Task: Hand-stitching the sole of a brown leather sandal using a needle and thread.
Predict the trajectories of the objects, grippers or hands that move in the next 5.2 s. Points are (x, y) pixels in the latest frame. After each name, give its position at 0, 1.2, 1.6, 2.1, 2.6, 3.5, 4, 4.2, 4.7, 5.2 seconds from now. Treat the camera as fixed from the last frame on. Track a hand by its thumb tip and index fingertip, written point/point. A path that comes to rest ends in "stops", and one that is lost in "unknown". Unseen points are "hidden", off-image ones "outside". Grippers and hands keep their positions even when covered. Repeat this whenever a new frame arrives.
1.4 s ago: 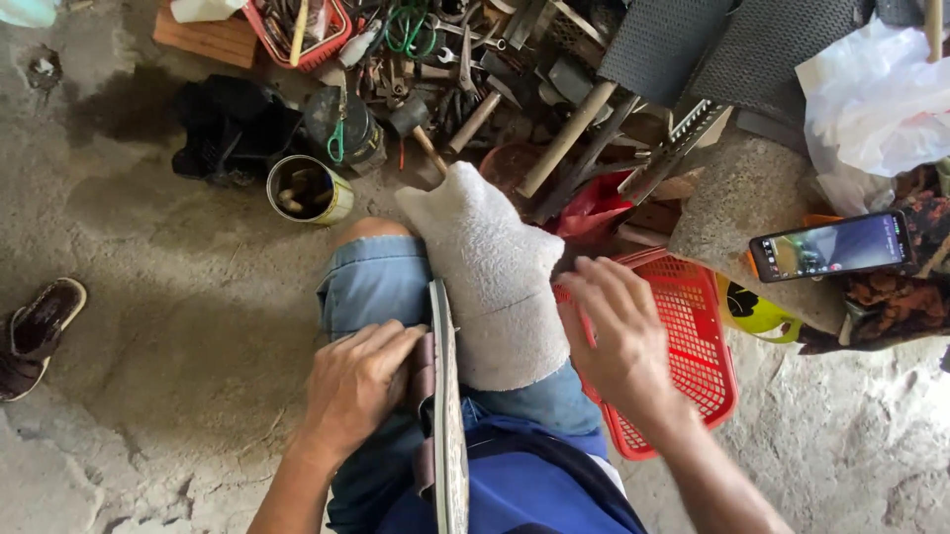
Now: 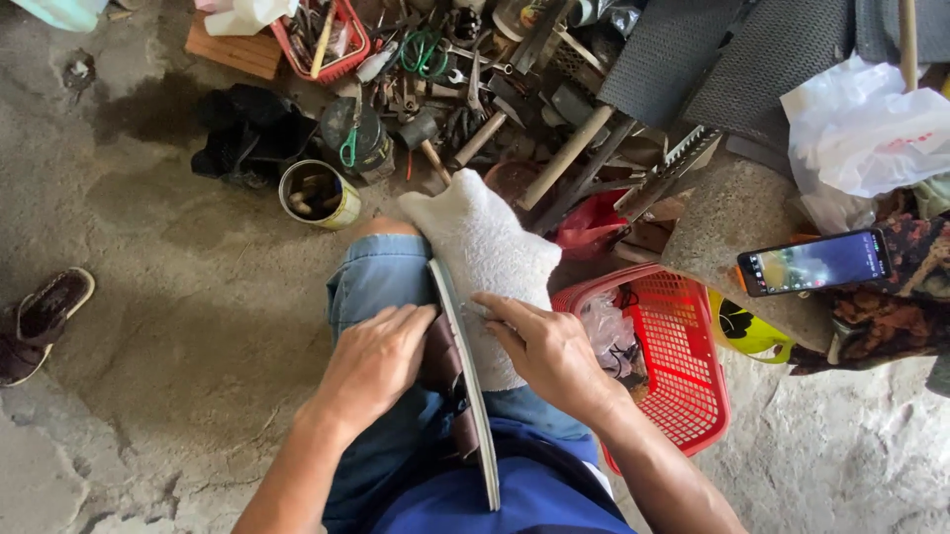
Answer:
brown leather sandal: (462, 383) (467, 374) (467, 374) (487, 382) (491, 381) (516, 363) (517, 365) (515, 367) (517, 364) (500, 359)
stitching awl needle: (448, 309) (399, 327) (400, 325) (394, 327) (425, 312) (394, 336) (490, 351) (488, 347) (478, 323) (398, 359)
left hand: (419, 331)/(432, 324) (398, 342)/(372, 375) (398, 339)/(376, 372) (391, 336)/(390, 365) (421, 314)/(427, 291) (426, 328)/(429, 315) (471, 348)/(470, 351) (474, 346)/(456, 362) (456, 319)/(457, 303) (372, 383)/(360, 409)
right hand: (487, 324)/(476, 296) (526, 362)/(506, 365) (471, 363)/(463, 309) (420, 305)/(425, 299) (431, 299)/(430, 291) (584, 381)/(545, 350) (589, 381)/(549, 367) (585, 386)/(557, 394) (582, 392)/(563, 405) (545, 406)/(553, 416)

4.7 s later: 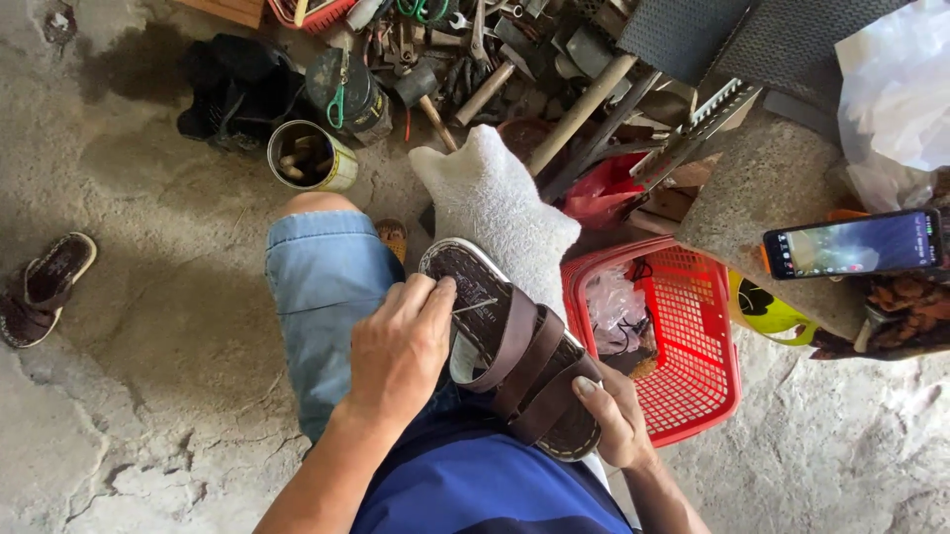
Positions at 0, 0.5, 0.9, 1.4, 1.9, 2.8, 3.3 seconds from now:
brown leather sandal: (512, 350) (490, 349) (459, 349) (457, 356) (457, 356) (507, 336) (534, 318)
stitching awl needle: (469, 307) (375, 351) (114, 435) (445, 319) (422, 324) (400, 306) (474, 324)
left hand: (446, 302)/(447, 285) (346, 378)/(333, 403) (153, 404)/(144, 394) (419, 329)/(421, 298) (405, 326)/(419, 313) (375, 350)/(387, 310) (445, 370)/(460, 332)
right hand: (580, 383)/(560, 393) (537, 400)/(547, 409) (517, 407)/(517, 372) (615, 315)/(622, 311) (481, 308)/(476, 301) (573, 388)/(563, 353) (631, 321)/(597, 295)

